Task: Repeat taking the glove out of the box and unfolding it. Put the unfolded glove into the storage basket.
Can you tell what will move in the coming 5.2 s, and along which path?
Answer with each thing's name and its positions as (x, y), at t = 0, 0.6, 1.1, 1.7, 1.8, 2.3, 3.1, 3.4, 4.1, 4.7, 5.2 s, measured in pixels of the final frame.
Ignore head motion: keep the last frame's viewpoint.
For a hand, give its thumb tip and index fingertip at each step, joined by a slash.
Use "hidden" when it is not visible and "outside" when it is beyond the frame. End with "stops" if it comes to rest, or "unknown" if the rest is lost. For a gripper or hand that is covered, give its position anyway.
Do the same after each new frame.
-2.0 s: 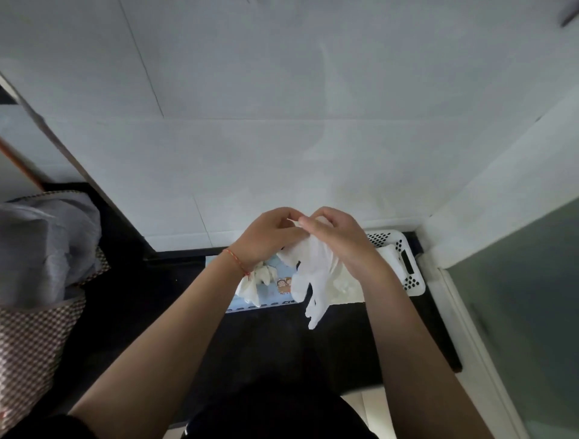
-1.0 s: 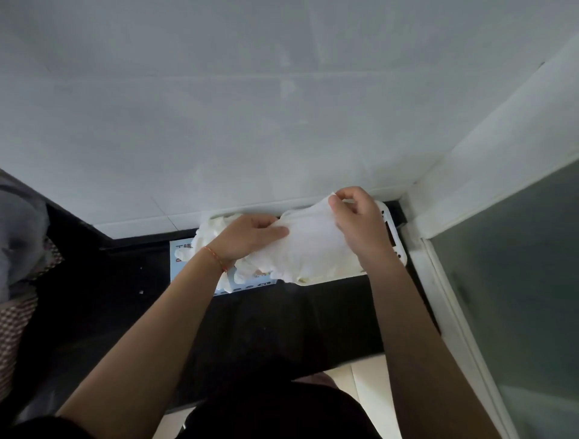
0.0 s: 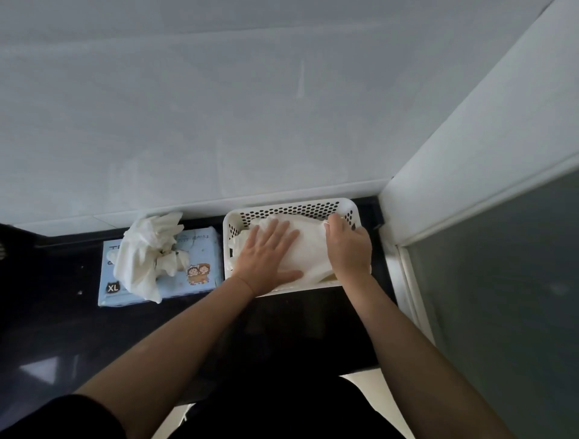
white disposable glove: (141, 253) (141, 253) (141, 253) (132, 259) (125, 260) (134, 247) (160, 293) (223, 262) (272, 257) (306, 251) (298, 251)
left hand: (300, 270)/(295, 227) (299, 276)/(294, 226) (222, 246)/(214, 229) (113, 240)/(104, 267) (107, 231)/(99, 255) (114, 219)/(125, 237) (207, 256)/(192, 245) (234, 262)/(237, 254) (271, 226)/(267, 222) (295, 260)/(289, 231) (296, 274)/(292, 227)
right hand: (334, 230)/(336, 228) (342, 234)/(340, 235) (263, 233)/(264, 228) (195, 245)/(192, 248) (189, 245)/(184, 245) (155, 230)/(165, 225) (202, 242)/(204, 235) (248, 218)/(249, 219) (322, 229)/(323, 232) (346, 223)/(348, 221) (300, 259)/(315, 228)

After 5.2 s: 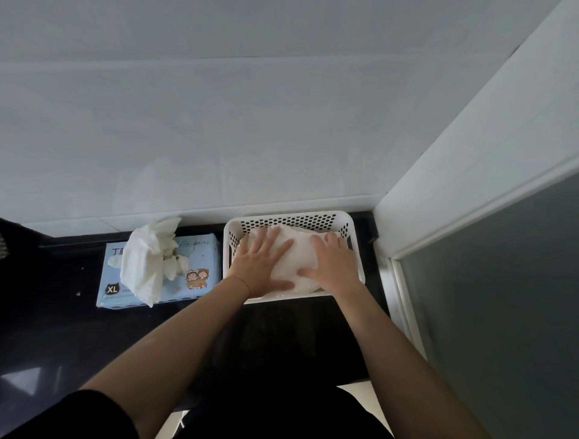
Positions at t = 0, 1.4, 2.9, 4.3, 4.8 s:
white disposable glove: (295, 258) (214, 286) (214, 286) hidden hidden
white disposable glove: (144, 262) (123, 260) (113, 260) (280, 260) (305, 258)
left hand: (292, 282)/(289, 237) (117, 242)/(96, 263) (142, 228)/(148, 239) (273, 224)/(266, 224) (297, 280)/(295, 238)
right hand: (296, 268)/(312, 238) (175, 248)/(174, 249) (134, 236)/(159, 225) (335, 244)/(332, 244) (348, 238)/(348, 238)

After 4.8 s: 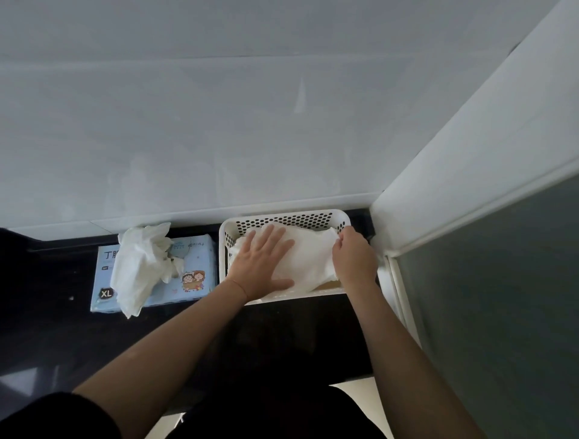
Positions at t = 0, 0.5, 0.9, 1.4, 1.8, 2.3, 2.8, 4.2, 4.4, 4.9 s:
white disposable glove: (301, 258) (293, 259) (265, 268) (265, 268) (265, 268) (265, 268) (265, 268) hidden hidden hidden
white disposable glove: (138, 268) (138, 268) (138, 268) (140, 262) (118, 260) (83, 236) (138, 242) (279, 260) (297, 263) (295, 258)
left hand: (293, 280)/(290, 237) (290, 288)/(288, 237) (282, 282)/(283, 235) (148, 277)/(133, 272) (108, 242)/(96, 266) (82, 194)/(70, 221) (126, 231)/(126, 241) (262, 226)/(260, 226) (290, 250)/(288, 228) (286, 283)/(283, 235)
right hand: (343, 237)/(343, 237) (301, 268)/(314, 239) (302, 251)/(303, 229) (169, 264)/(172, 259) (154, 249)/(155, 249) (58, 248)/(69, 188) (134, 199)/(147, 227) (323, 232)/(327, 235) (328, 239)/(330, 226) (335, 252)/(332, 243)

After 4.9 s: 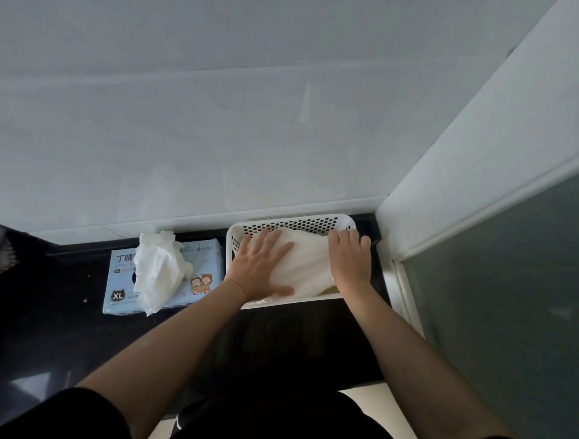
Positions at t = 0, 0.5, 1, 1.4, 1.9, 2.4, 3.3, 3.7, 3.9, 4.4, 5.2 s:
white disposable glove: (302, 262) (296, 262) (317, 256) (317, 256) (317, 256) (317, 256) (317, 256) (317, 256) (317, 256) hidden hidden
white disposable glove: (159, 270) (159, 270) (159, 270) (163, 263) (122, 240) (123, 233) (151, 242) (194, 232) (221, 226) (276, 260) (307, 261)
left hand: (293, 287)/(290, 239) (293, 287)/(290, 240) (228, 255)/(225, 234) (153, 275)/(150, 279) (106, 213)/(97, 221) (103, 195)/(105, 207) (143, 214)/(152, 232) (198, 233)/(180, 247) (207, 226)/(217, 231) (260, 232)/(253, 243) (297, 284)/(297, 240)
right hand: (342, 256)/(338, 246) (313, 256)/(322, 238) (267, 245)/(269, 239) (199, 261)/(201, 261) (184, 245)/(180, 242) (154, 232)/(166, 190) (165, 201)/(171, 208) (227, 186)/(226, 197) (266, 189)/(265, 205) (322, 229)/(324, 235) (344, 254)/(339, 242)

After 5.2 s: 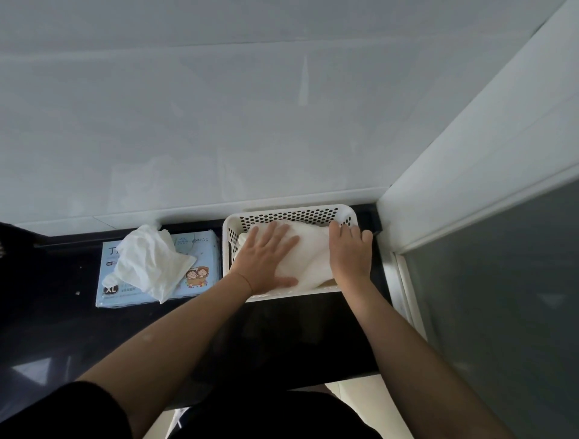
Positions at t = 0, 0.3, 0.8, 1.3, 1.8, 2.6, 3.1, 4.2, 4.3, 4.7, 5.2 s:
white disposable glove: (306, 254) (308, 256) (274, 269) (274, 269) (274, 269) (274, 269) (274, 269) hidden hidden hidden hidden
white disposable glove: (152, 262) (152, 262) (152, 262) (142, 255) (90, 257) (139, 248) (234, 236) (310, 256) (312, 255) (311, 257) (281, 261)
left hand: (295, 277)/(295, 233) (300, 282)/(296, 230) (184, 249)/(174, 250) (140, 266)/(147, 269) (85, 202)/(89, 209) (156, 218)/(158, 223) (216, 233)/(209, 246) (307, 277)/(305, 229) (306, 279)/(304, 230) (302, 284)/(300, 233) (276, 253)/(272, 223)
right hand: (344, 247)/(339, 234) (347, 233)/(339, 229) (228, 259)/(231, 266) (186, 265)/(189, 279) (149, 241)/(155, 210) (167, 215)/(171, 215) (274, 203)/(278, 220) (348, 249)/(342, 235) (352, 247)/(343, 238) (353, 252)/(346, 244) (309, 237)/(309, 237)

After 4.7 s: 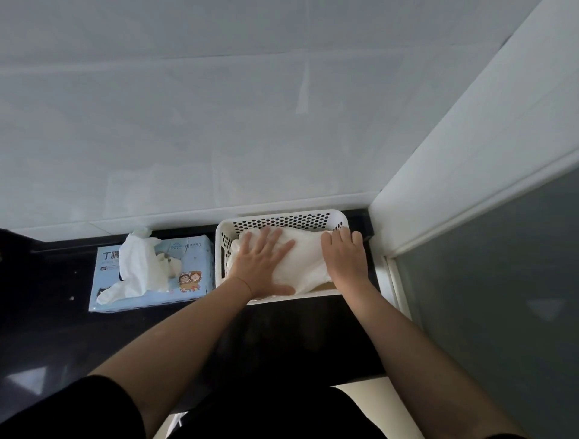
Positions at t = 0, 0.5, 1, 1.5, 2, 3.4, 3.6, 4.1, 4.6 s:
white disposable glove: (302, 260) (271, 264) (271, 264) (271, 264) (271, 264) hidden hidden hidden hidden
white disposable glove: (139, 266) (139, 266) (132, 259) (58, 265) (85, 254) (216, 272) (249, 268) (277, 263) (287, 258)
left hand: (294, 286)/(291, 236) (266, 255)/(262, 226) (134, 264)/(134, 269) (66, 222)/(75, 238) (104, 242)/(73, 255) (199, 249)/(200, 254) (231, 237)/(228, 242) (258, 220)/(257, 213) (272, 288)/(257, 269)
right hand: (343, 255)/(337, 247) (300, 240)/(299, 240) (176, 262)/(174, 266) (58, 243)/(57, 198) (103, 198)/(107, 200) (272, 243)/(273, 249) (301, 241)/(306, 245) (325, 231)/(321, 245) (327, 258)/(332, 231)

